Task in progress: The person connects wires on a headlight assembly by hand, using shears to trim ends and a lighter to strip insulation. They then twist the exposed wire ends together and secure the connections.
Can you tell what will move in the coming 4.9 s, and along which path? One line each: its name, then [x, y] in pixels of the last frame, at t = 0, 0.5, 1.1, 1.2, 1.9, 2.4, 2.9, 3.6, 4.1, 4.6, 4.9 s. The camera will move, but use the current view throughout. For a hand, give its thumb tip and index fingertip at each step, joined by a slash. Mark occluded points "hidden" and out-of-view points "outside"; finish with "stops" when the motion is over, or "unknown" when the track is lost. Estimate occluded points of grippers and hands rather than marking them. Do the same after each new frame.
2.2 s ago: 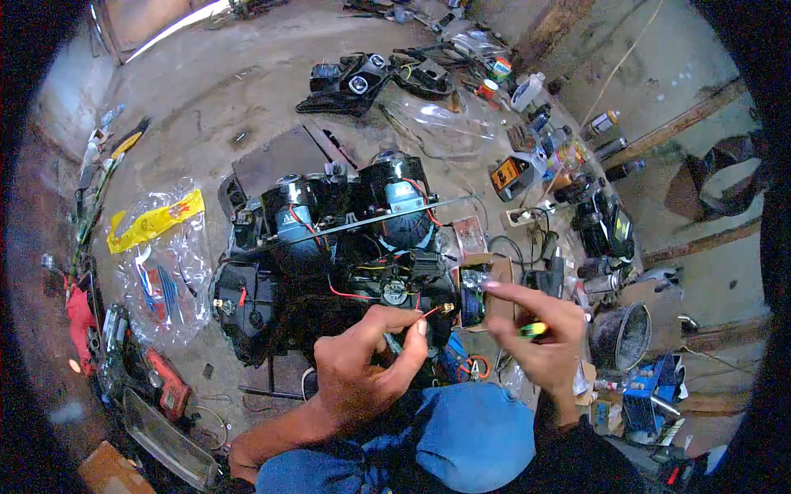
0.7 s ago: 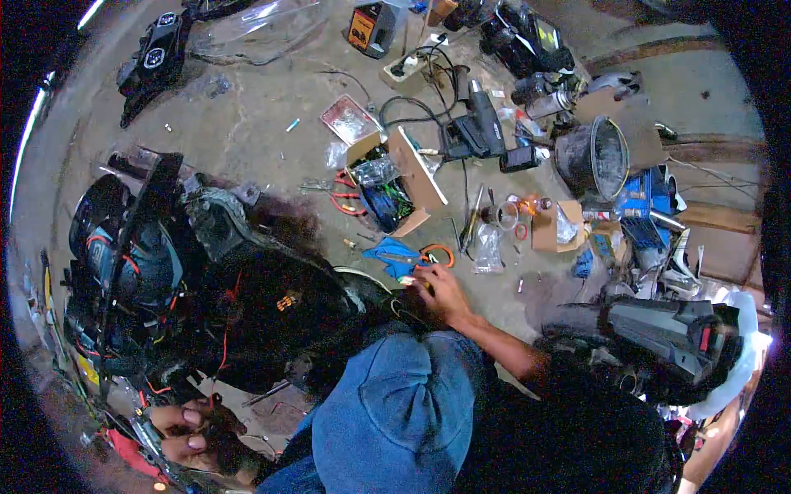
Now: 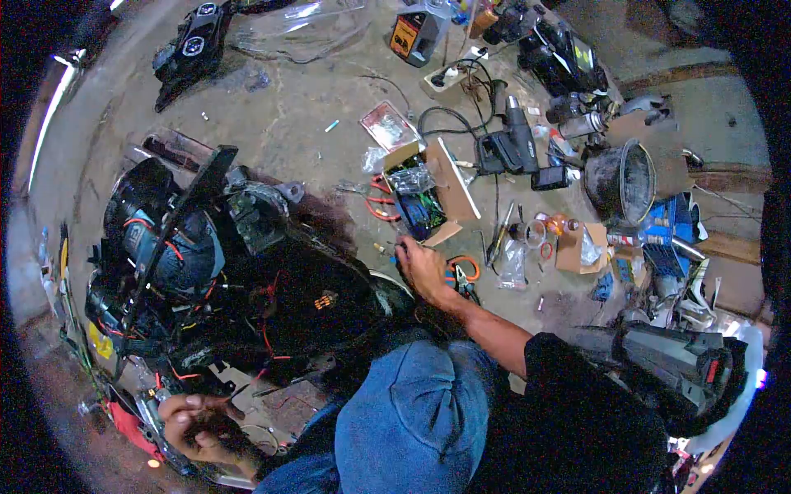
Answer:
orange-handled shears: [437, 271] [437, 271] [437, 271] [437, 271] [450, 272] [495, 271] [453, 360] [431, 369] [426, 369] [431, 368] [464, 361]
black heat-shrink tubing: hidden hidden hidden hidden [242, 431] [261, 404] [291, 390] [335, 400] [339, 398] [339, 410] [351, 409]
left hand: [198, 442]/[170, 409] [349, 385]/[347, 373] [367, 383]/[363, 359] [340, 382]/[336, 364] [240, 438]/[221, 425] [265, 421]/[248, 393] [294, 413]/[266, 358] [337, 411]/[327, 365] [334, 411]/[326, 358] [334, 429]/[336, 388] [335, 426]/[337, 391]
right hand: [399, 249]/[402, 240] [420, 344]/[418, 334] [420, 321]/[414, 311] [457, 278]/[453, 272] [450, 285]/[460, 267] [489, 276]/[497, 263] [427, 406]/[438, 346] [413, 414]/[421, 355] [411, 418]/[432, 365] [439, 422]/[433, 361] [445, 398]/[452, 352]

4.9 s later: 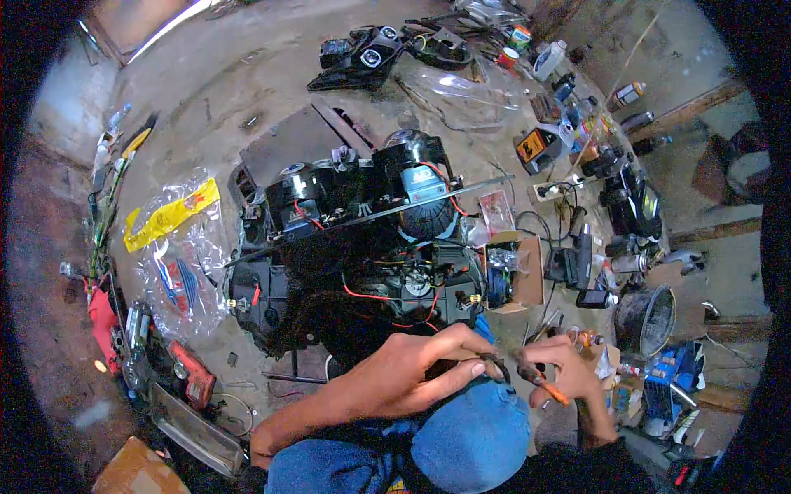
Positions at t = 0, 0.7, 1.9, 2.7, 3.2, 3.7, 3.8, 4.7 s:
orange-handled shears: [536, 377] [494, 355] hidden [423, 372] stops
black heat-shrink tubing: [497, 363] hidden hidden [411, 302] [420, 301] [410, 305] stops
long red headlight wire: [363, 295] [363, 295] [363, 295] [391, 287] [410, 282] [411, 285] hidden hidden
left hand: [479, 375]/[486, 351] [432, 399]/[434, 385] [396, 397]/[397, 385] [385, 316]/[382, 298] [390, 319]/[384, 301] [390, 319]/[388, 301] stops
right hand: [515, 402]/[527, 371] [504, 356]/[508, 347] [414, 390]/[397, 379] [423, 314]/[424, 296] [430, 311]/[437, 292] [422, 313]/[424, 295] [420, 315]/[422, 297] [421, 312]/[417, 295]

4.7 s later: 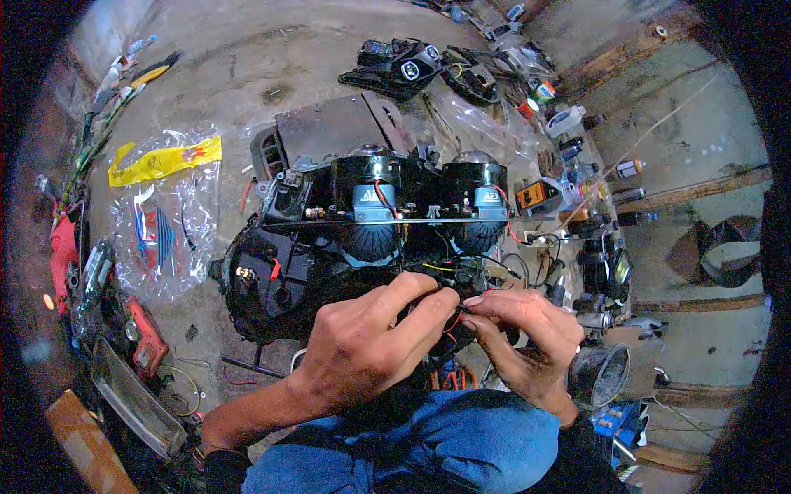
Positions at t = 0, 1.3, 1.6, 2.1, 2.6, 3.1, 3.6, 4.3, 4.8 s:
long red headlight wire: hidden hidden hidden hidden hidden hidden hidden [460, 297] [436, 284]
left hand: [440, 320]/[448, 299] [440, 317]/[445, 299] [437, 320]/[446, 299] [430, 322]/[443, 300] [438, 320]/[448, 296] [436, 314]/[448, 288] [431, 309]/[449, 278] [421, 314]/[451, 279] [420, 289]/[420, 274]
right hand: [470, 320]/[478, 302] [468, 319]/[482, 304] [467, 318]/[482, 304] [469, 317]/[479, 301] [468, 315]/[480, 298] [465, 314]/[475, 297] [462, 310]/[473, 291] [472, 310]/[478, 293] [456, 300]/[474, 274]

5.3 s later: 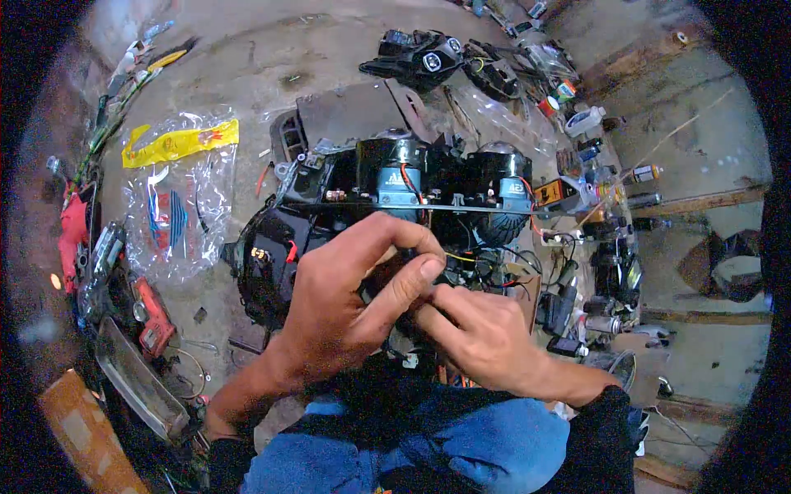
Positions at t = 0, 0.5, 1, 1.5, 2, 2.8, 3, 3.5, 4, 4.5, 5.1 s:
short red headlight wire: [484, 300] [493, 287] [483, 289] [479, 292] [476, 291] [477, 291] [477, 292] [475, 285] [481, 268] stops
long red headlight wire: [469, 276] [479, 279] [478, 287] hidden hidden [471, 292] [472, 292] hidden hidden hidden hidden
left hand: [429, 262]/[423, 254] [465, 287]/[463, 274] [467, 293]/[467, 277] [462, 301]/[463, 284] [462, 296]/[467, 278] [463, 301]/[477, 278] [464, 301]/[475, 280] [462, 295]/[459, 281] [463, 286]/[466, 274] [465, 282]/[469, 276] [468, 279]/[470, 274]
right hand: [434, 336]/[425, 316] [502, 298]/[508, 281] [491, 297]/[500, 279] [489, 302]/[494, 282] [489, 294]/[494, 271] [490, 295]/[492, 270] [489, 295]/[493, 270] [484, 313]/[493, 273] [483, 305]/[490, 278] [484, 303]/[491, 282] [489, 288]/[497, 261]

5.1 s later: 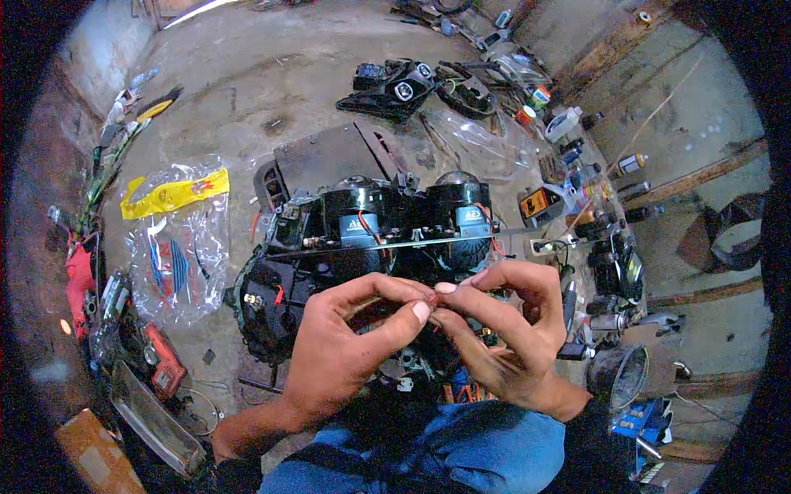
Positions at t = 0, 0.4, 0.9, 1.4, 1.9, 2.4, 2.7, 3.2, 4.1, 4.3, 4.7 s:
short red headlight wire: [434, 299] [445, 294] [444, 290] [437, 294] [440, 296] [441, 310] [425, 303] [433, 301] [425, 307] [427, 310] [419, 310]
left hand: [422, 308]/[428, 302] [426, 309]/[434, 304] [425, 304]/[431, 298] [420, 298]/[430, 297] [427, 299]/[422, 292] [429, 308]/[423, 300] [407, 294]/[406, 290] [419, 299]/[417, 301] [417, 305]/[406, 298] [414, 300]/[403, 299] [416, 305]/[411, 307]
right hand: [448, 313]/[443, 290] [452, 319]/[448, 299] [448, 309]/[455, 295] [441, 316]/[448, 301] [443, 310]/[453, 292] [445, 310]/[435, 331] [458, 307]/[438, 307] [474, 314]/[448, 303] [428, 319]/[428, 320] [444, 321]/[440, 307] [444, 329]/[440, 315]

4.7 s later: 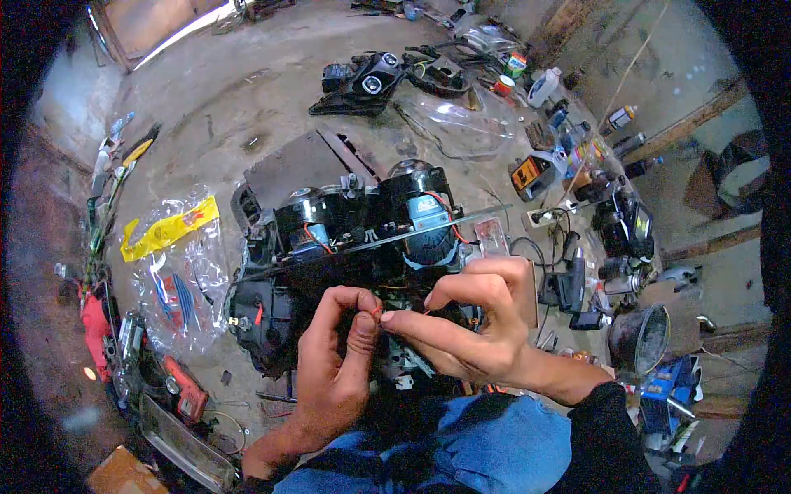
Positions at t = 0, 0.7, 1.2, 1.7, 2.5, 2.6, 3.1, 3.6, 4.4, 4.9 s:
short red headlight wire: [378, 314] [396, 322] [397, 326] [408, 324] [401, 330] [404, 333] [412, 323] [397, 336] [401, 332] [390, 338]
long red headlight wire: [374, 309] [392, 321] [391, 325] [392, 331] [389, 332] [390, 332] [393, 332] [392, 337] [383, 338] [383, 338]
left hand: [372, 310]/[373, 311] [386, 329]/[378, 314] [385, 334]/[384, 320] [384, 335]/[381, 322] [383, 330]/[380, 318] [390, 334]/[382, 323] [391, 337]/[380, 326] [387, 340]/[382, 329] [384, 350]/[371, 336] [373, 337]/[372, 327]
right hand: [413, 329]/[393, 319] [409, 333]/[409, 315] [426, 339]/[419, 318] [422, 349]/[396, 349] [411, 336]/[415, 310] [422, 341]/[413, 331] [418, 344]/[399, 336] [416, 346]/[403, 325] [425, 355]/[403, 345] [395, 350]/[393, 328]

